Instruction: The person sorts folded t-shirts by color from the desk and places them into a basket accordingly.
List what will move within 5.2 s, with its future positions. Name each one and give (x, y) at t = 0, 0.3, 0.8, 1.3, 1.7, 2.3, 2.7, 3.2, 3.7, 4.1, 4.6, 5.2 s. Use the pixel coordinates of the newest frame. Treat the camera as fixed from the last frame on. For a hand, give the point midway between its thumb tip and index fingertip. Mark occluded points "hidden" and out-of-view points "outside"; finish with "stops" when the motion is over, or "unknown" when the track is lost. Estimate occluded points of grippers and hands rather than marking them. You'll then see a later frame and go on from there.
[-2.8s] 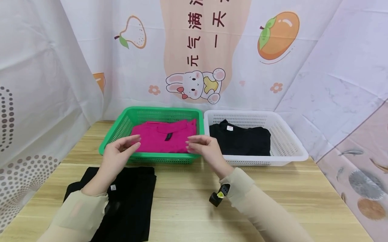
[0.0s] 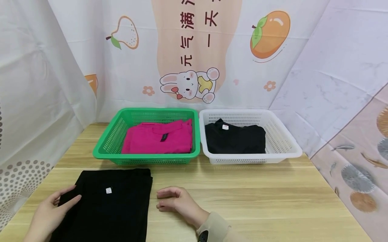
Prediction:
folded black t-shirt: (104, 207) (104, 207) (113, 207) (123, 206) (132, 207) (135, 204) (134, 201) (134, 200) (147, 189) (157, 181) (167, 178) (179, 166)
right hand: (155, 200) (156, 199) (153, 205) (152, 205) (153, 205) (157, 206) (159, 204) (161, 201) (175, 188) (185, 180) (194, 170) (210, 157)

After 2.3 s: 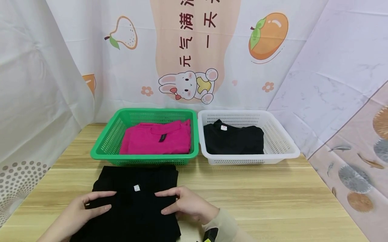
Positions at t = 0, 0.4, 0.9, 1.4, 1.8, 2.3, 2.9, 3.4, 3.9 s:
folded black t-shirt: (133, 205) (132, 202) (132, 200) (145, 189) (155, 182) (165, 179) (177, 167) (192, 153) (207, 142)
left hand: (109, 201) (103, 204) (101, 198) (114, 183) (125, 181) (134, 174) (146, 167) (161, 148) (174, 133)
right hand: (156, 206) (158, 205) (160, 202) (174, 189) (184, 181) (193, 171) (209, 158) (227, 140) (243, 126)

